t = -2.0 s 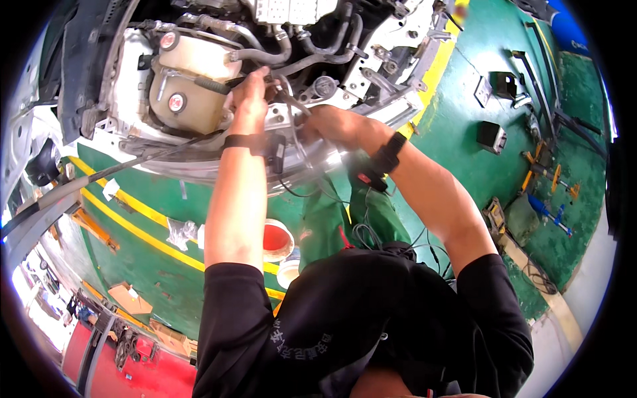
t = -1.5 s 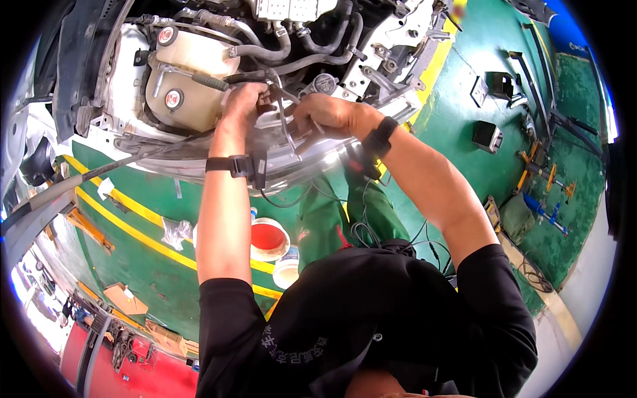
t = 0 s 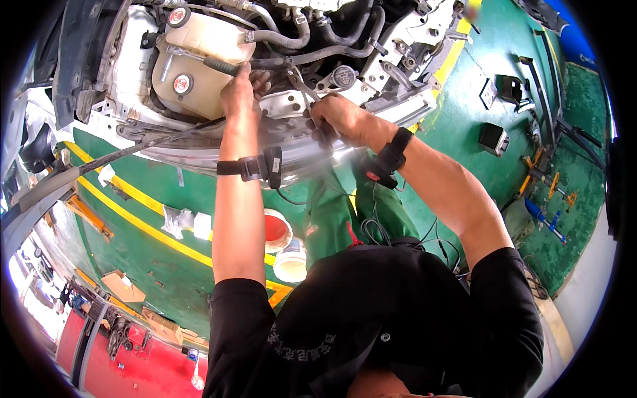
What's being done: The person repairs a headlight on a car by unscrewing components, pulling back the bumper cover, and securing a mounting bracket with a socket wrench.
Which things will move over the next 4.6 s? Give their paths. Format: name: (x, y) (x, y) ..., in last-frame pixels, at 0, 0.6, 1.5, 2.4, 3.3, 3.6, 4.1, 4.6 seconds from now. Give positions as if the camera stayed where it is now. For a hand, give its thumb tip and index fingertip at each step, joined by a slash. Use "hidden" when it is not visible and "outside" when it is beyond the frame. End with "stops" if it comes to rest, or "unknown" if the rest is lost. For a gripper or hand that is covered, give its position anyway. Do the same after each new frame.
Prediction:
metal slip-joint pliers: (304, 91) (279, 89) (266, 94) (262, 99) (268, 157) (269, 185) (280, 190) (286, 204)
left hand: (245, 62)/(252, 68) (230, 76)/(229, 91) (256, 116)/(250, 122) (256, 118)/(251, 123) (272, 143)/(274, 147) (272, 178)/(272, 178) (284, 184)/(284, 183) (290, 201)/(289, 199)
right hand: (310, 117)/(314, 122) (289, 122)/(293, 132) (276, 121)/(281, 132) (262, 120)/(274, 137) (314, 147)/(313, 135) (382, 51)/(385, 51) (378, 53)/(380, 50) (383, 52)/(401, 53)

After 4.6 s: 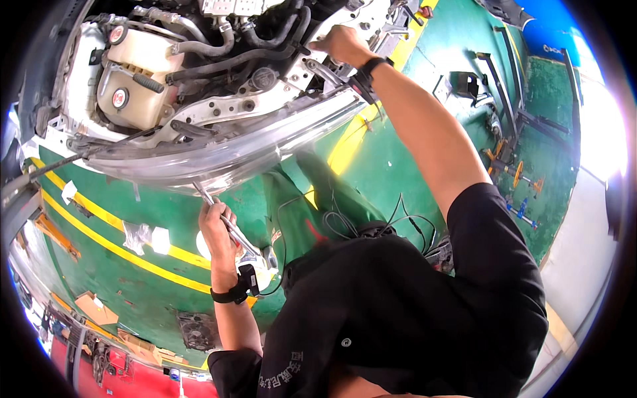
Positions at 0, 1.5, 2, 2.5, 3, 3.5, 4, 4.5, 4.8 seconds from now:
metal slip-joint pliers: (216, 208) (453, 182) (447, 173) (442, 196) (431, 219) (355, 277) (293, 313) (259, 334) (249, 330)
ratchet socket wrench with dark grip: (133, 76) (132, 75) (409, 198) (446, 236) (428, 250) (369, 299) (315, 329) (276, 338) (261, 331)
left hand: (219, 205)/(219, 203) (140, 68)/(147, 73) (383, 215)/(379, 212) (423, 254)/(412, 256) (387, 278)/(372, 253) (362, 282)/(366, 264) (290, 311)/(292, 306) (247, 334)/(249, 334) (236, 329)/(237, 330)
right hand: (311, 48)/(331, 48) (447, 191)/(442, 171) (453, 177)/(437, 170) (442, 202)/(432, 199) (428, 225)/(423, 219) (367, 285)/(365, 270) (343, 311)/(338, 298) (340, 226)/(330, 210) (181, 22)/(188, 27)

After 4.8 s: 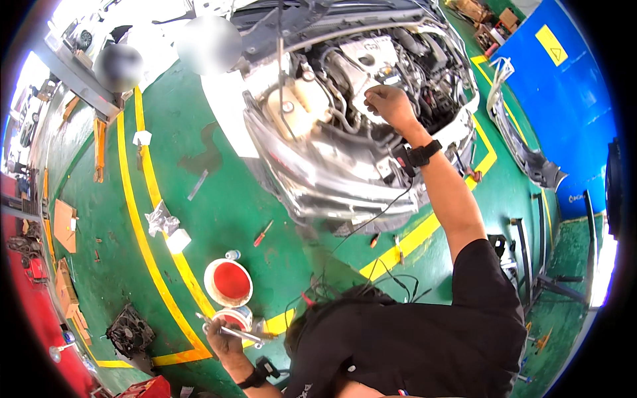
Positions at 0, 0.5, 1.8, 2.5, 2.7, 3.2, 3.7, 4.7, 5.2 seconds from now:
metal slip-joint pliers: (225, 329) (241, 303) (250, 279) (248, 279) (247, 279) (238, 291) (217, 295) (225, 348) (244, 357)
ratchet socket wrench with dark grip: (240, 333) (254, 307) (261, 283) (258, 283) (258, 283) (249, 294) (230, 300) (240, 348) (256, 351)
left hand: (214, 318)/(214, 320) (230, 291)/(231, 293) (241, 270)/(243, 269) (239, 269)/(240, 270) (240, 270)/(237, 270) (232, 280)/(229, 280) (212, 279)/(210, 285) (210, 337)/(212, 342) (226, 347)/(228, 351)
right hand: (369, 93)/(366, 98) (331, 36)/(333, 35) (322, 37)/(315, 32) (326, 38)/(323, 34) (323, 33)/(322, 28) (332, 32)/(332, 35) (378, 114)/(369, 115) (294, 92)/(296, 88) (254, 93)/(253, 91)

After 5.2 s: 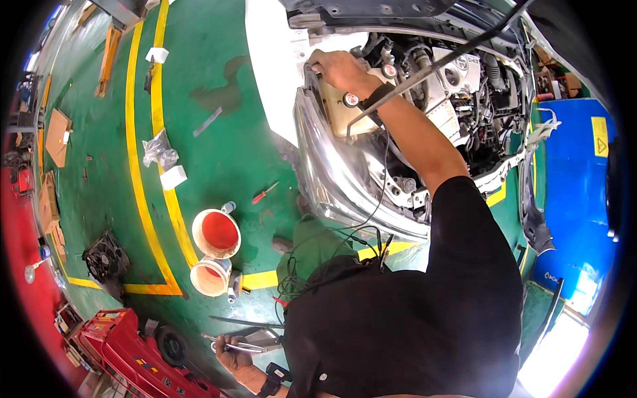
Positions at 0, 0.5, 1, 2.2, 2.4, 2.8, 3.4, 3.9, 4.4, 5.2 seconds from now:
metal slip-joint pliers: (234, 347) (232, 338) (232, 337) (234, 352) (235, 354) (234, 342) (235, 342) (234, 340) (235, 340) (220, 336)
ratchet socket wrench with dark grip: (246, 343) (246, 335) (246, 335) (246, 346) (247, 347) (243, 338) (244, 338) (243, 337) (244, 337) (231, 344)
left hand: (218, 336)/(219, 339) (215, 326)/(219, 330) (216, 326)/(218, 330) (217, 343)/(220, 346) (220, 343)/(221, 346) (219, 335)/(222, 339) (221, 336)/(222, 338) (220, 333)/(221, 336) (220, 333)/(223, 337) (216, 331)/(214, 326)
right hand: (316, 67)/(316, 63) (311, 69)/(312, 65) (309, 71)/(314, 66) (311, 70)/(316, 63) (310, 70)/(311, 63) (304, 68)/(312, 63) (304, 67)/(316, 67) (303, 66)/(316, 69) (304, 64)/(312, 62) (313, 48)/(326, 52)

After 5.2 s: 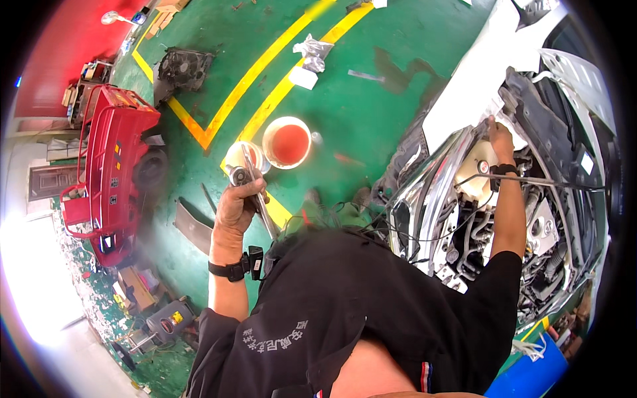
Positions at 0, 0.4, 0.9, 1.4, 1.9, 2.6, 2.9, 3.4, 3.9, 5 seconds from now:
metal slip-joint pliers: (254, 187) (267, 164) (327, 145) (374, 206) (409, 286) (358, 299) (355, 295) (349, 296) (346, 293) (341, 290)
ratchet socket wrench with dark grip: (253, 202) (261, 184) (312, 135) (346, 158) (425, 100) (445, 105) (452, 106) (461, 109) hidden hidden
left hand: (259, 179)/(259, 176) (275, 162)/(275, 161) (327, 147)/(327, 146) (362, 170)/(350, 172) (441, 117)/(418, 112) (490, 122)/(481, 112) (491, 122)/(482, 112) (488, 135)/(475, 123) (489, 116)/(493, 128) (487, 115)/(488, 120)
right hand: (495, 117)/(495, 129) (537, 204)/(530, 207) (389, 202)/(392, 196) (407, 220)/(391, 208) (431, 297)/(425, 293) (367, 325)/(362, 320) (364, 321)/(358, 317) (355, 322)/(350, 318) (349, 319)/(346, 315) (343, 316)/(340, 312)

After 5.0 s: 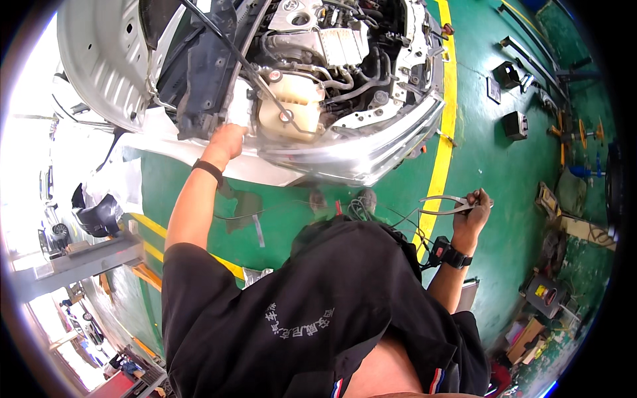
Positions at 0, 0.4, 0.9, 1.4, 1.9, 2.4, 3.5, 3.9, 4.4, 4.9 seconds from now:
ratchet socket wrench with dark grip: hidden hidden hidden hidden hidden hidden hidden (236, 168) (223, 164) hidden

